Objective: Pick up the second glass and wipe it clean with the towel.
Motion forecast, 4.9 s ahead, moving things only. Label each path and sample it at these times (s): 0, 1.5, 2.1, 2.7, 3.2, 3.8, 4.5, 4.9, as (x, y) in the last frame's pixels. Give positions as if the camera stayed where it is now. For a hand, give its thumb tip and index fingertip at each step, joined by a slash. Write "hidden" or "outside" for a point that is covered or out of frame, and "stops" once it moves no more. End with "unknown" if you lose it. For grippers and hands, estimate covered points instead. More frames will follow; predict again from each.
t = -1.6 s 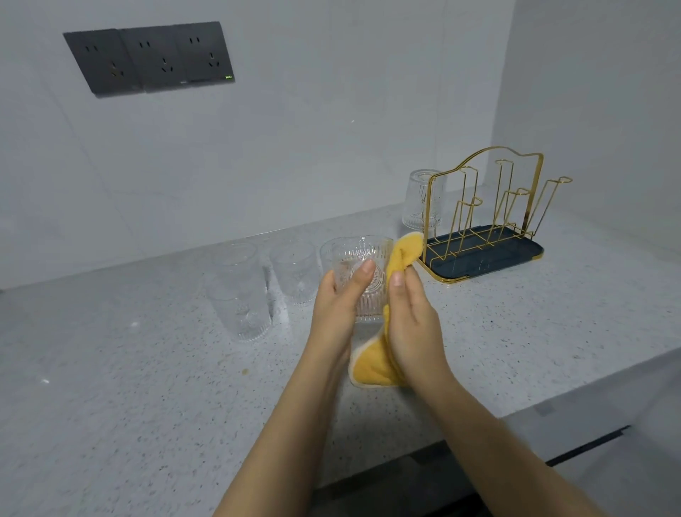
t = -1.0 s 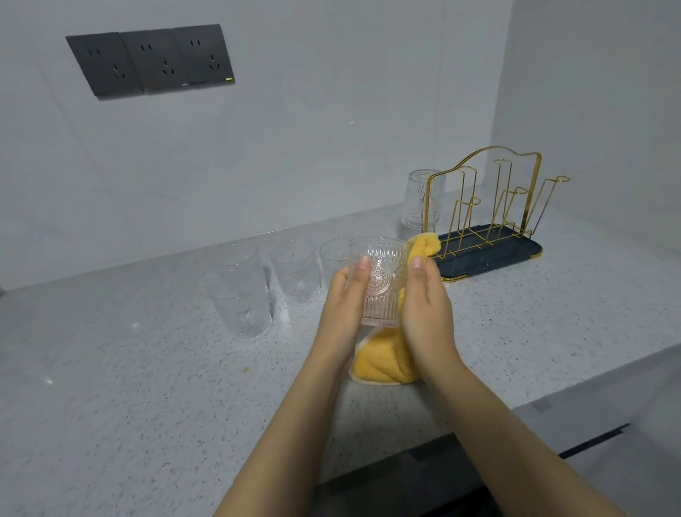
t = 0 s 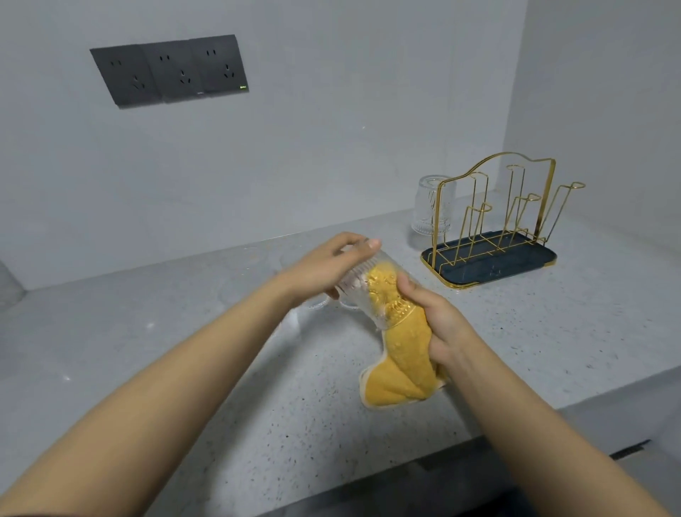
yellow towel: (402, 346) (388, 375) (407, 375) (424, 367) (434, 368) (461, 358) (387, 342) (381, 343)
clear patterned drinking glass: (376, 288) (365, 294) (375, 300) (382, 291) (383, 294) (378, 327) (364, 273) (369, 274)
left hand: (376, 236)/(374, 243) (355, 246)/(353, 281) (367, 259)/(376, 294) (370, 259)/(375, 266) (377, 272)/(375, 256) (390, 318)/(398, 318) (376, 238)/(366, 254) (376, 238)/(360, 255)
right hand: (389, 271)/(370, 275) (336, 324)/(330, 290) (358, 326)/(349, 299) (372, 301)/(363, 280) (381, 317)/(368, 290) (394, 345)/(391, 323) (407, 269)/(413, 247) (410, 265)/(409, 249)

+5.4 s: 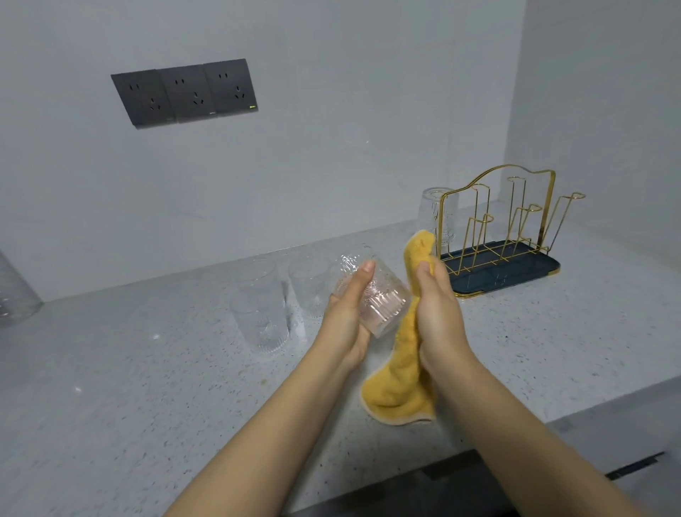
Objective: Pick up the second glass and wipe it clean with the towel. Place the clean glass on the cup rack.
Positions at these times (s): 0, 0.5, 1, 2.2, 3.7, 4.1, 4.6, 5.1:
yellow towel: (404, 346) (422, 360) (425, 355) (438, 338) (526, 314) (524, 318) (488, 309) (443, 312)
clear patterned drinking glass: (375, 293) (382, 321) (382, 299) (411, 283) (493, 220) (487, 244) stops
left hand: (382, 264)/(382, 268) (396, 282)/(402, 289) (404, 295)/(379, 294) (394, 267)/(408, 286) (521, 197)/(485, 173) (519, 224)/(483, 199) (441, 238)/(422, 226) (385, 278)/(353, 252)
right hand: (426, 256)/(423, 237) (404, 238)/(411, 284) (415, 229)/(417, 278) (453, 225)/(453, 269) (586, 222)/(563, 258) (585, 231)/(561, 262) (520, 244)/(499, 247) (461, 257)/(442, 270)

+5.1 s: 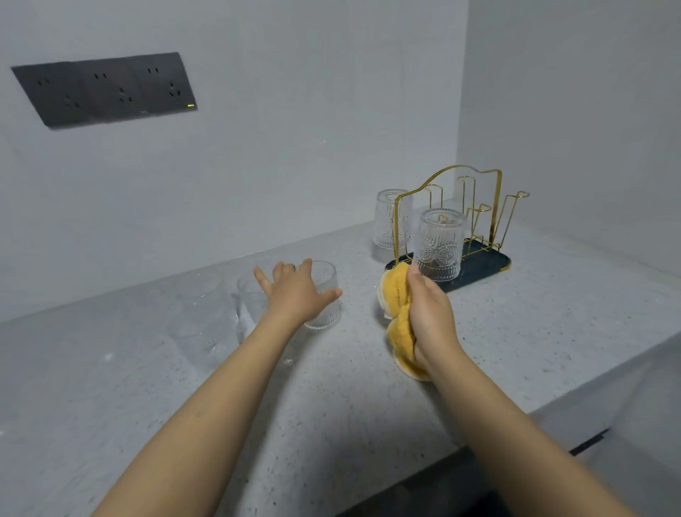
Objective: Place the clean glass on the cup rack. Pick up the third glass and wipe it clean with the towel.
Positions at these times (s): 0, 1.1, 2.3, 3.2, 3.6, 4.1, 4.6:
yellow towel: (400, 320) (367, 351) (359, 353) (346, 376) stops
clear patterned drinking glass: (319, 294) (332, 307) (333, 311) (331, 305) (322, 307) (330, 311) (325, 308)
left hand: (342, 286)/(308, 259) (351, 278)/(343, 281) (357, 270)/(333, 282) (325, 261)/(313, 280) (322, 278)/(341, 292) (343, 277)/(340, 292) (324, 267)/(329, 283)
right hand: (415, 262)/(397, 277) (379, 288)/(369, 281) (374, 294)/(366, 279) (357, 290)/(361, 264) (352, 303)/(346, 279) (360, 290)/(357, 270) (356, 285)/(359, 262)

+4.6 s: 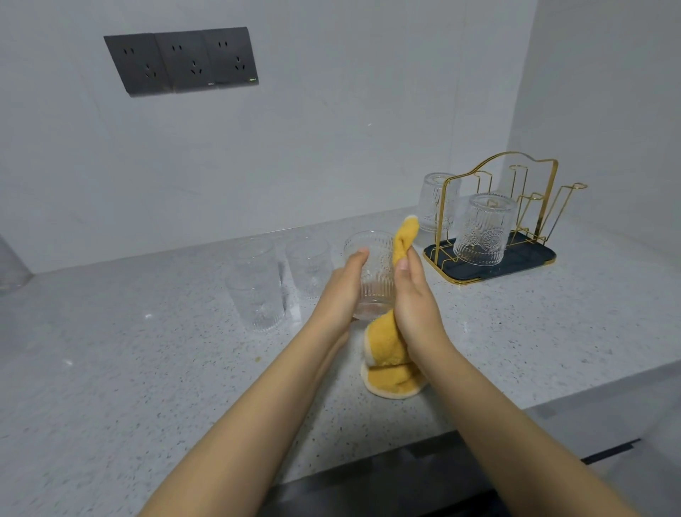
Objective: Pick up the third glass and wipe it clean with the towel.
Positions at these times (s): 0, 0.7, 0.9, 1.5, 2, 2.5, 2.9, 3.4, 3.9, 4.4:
yellow towel: (388, 339) (382, 342) (384, 341) (392, 339) (389, 339) (410, 331) (402, 336) (391, 343) (395, 339) (410, 338)
clear patterned drinking glass: (371, 275) (372, 274) (376, 274) (390, 279) (386, 278) (385, 286) (374, 272) (372, 264) (374, 260) (380, 267)
left hand: (375, 235)/(373, 255) (385, 237)/(373, 255) (393, 262)/(402, 264) (396, 262)/(394, 268) (396, 247)/(395, 265) (400, 292)/(399, 287) (397, 258)/(370, 260) (386, 235)/(375, 246) (378, 229)/(386, 249) (372, 227)/(377, 245)
right hand: (403, 256)/(406, 236) (398, 267)/(408, 241) (407, 259)/(414, 234) (427, 253)/(436, 234) (420, 256)/(427, 236) (432, 251)/(423, 244) (409, 263)/(408, 257) (392, 260)/(364, 258) (349, 283)/(344, 253) (358, 297)/(345, 253)

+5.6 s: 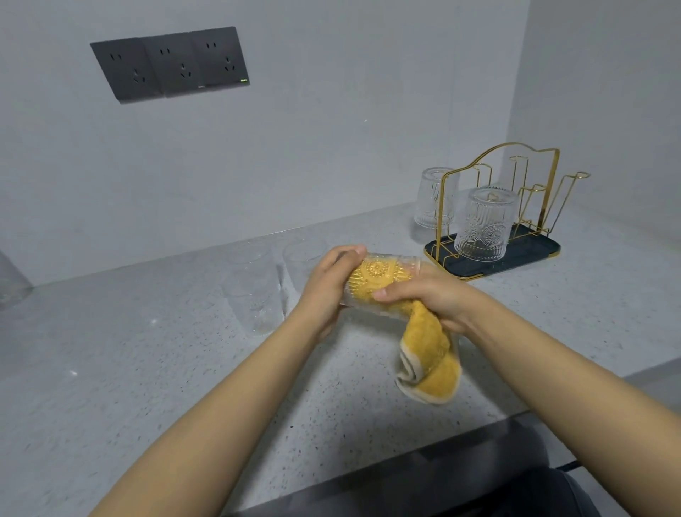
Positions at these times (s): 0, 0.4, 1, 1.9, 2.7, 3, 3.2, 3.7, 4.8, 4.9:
yellow towel: (426, 341) (429, 337) (428, 350) (447, 343) (406, 301) (403, 315) (393, 313) (412, 328) (431, 338) (431, 338)
clear patterned drinking glass: (381, 284) (384, 280) (386, 287) (384, 298) (365, 262) (377, 264) (372, 264) (386, 277) (395, 282) (396, 280)
left hand: (367, 248)/(370, 255) (371, 248)/(373, 250) (371, 242)/(375, 255) (381, 266)/(393, 288) (371, 239)/(380, 238) (385, 246)/(397, 248) (379, 246)/(398, 252) (396, 264)/(398, 259) (383, 269)/(408, 286) (381, 263)/(412, 285)
right hand: (369, 301)/(358, 275) (374, 293)/(365, 271) (366, 305)/(354, 277) (391, 327)/(390, 312) (411, 251)/(405, 242) (423, 239)/(408, 241) (414, 248)/(409, 240) (433, 231)/(425, 226) (431, 215)/(430, 261) (436, 215)/(435, 260)

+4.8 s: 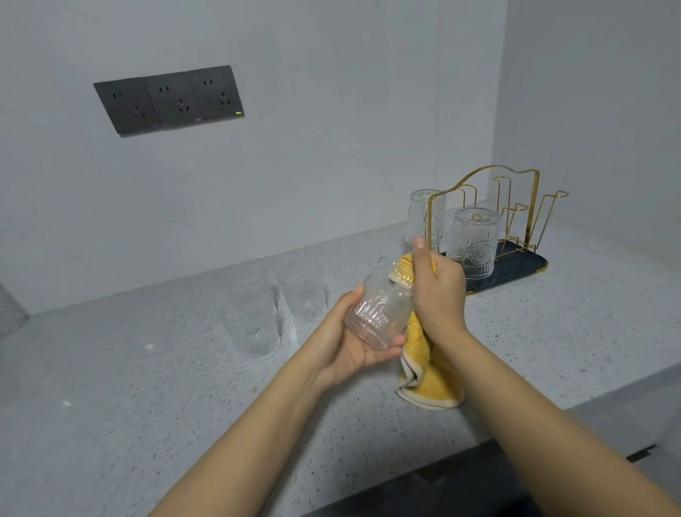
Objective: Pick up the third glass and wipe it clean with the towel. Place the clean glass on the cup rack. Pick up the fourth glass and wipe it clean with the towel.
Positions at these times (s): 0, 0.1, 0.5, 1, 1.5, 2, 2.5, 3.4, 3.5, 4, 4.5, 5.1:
yellow towel: (422, 357) (422, 357) (428, 351) (434, 344) (441, 334) (455, 330) (518, 309) (533, 311) (534, 310) (500, 284) (375, 327) (345, 340)
clear patterned drinking glass: (383, 304) (384, 302) (397, 290) (407, 278) (418, 271) (442, 255) (527, 164) (520, 233) stops
left hand: (373, 290)/(399, 305) (372, 284)/(403, 304) (380, 276)/(398, 293) (385, 259)/(407, 288) (396, 255)/(417, 276) (428, 245)/(407, 236) (531, 142)/(491, 136) (554, 217)/(513, 194) (555, 213)/(513, 192) (487, 194)/(486, 220) (341, 242)/(339, 256) (280, 290)/(270, 282)
right hand: (417, 237)/(419, 281) (422, 237)/(423, 280) (437, 233)/(433, 276) (451, 223)/(445, 266) (463, 222)/(454, 262) (504, 227)/(487, 262) (593, 214)/(566, 247) (605, 219)/(583, 251) (606, 218)/(585, 250) (524, 209)/(499, 207) (359, 260)/(360, 292) (339, 286)/(339, 295)

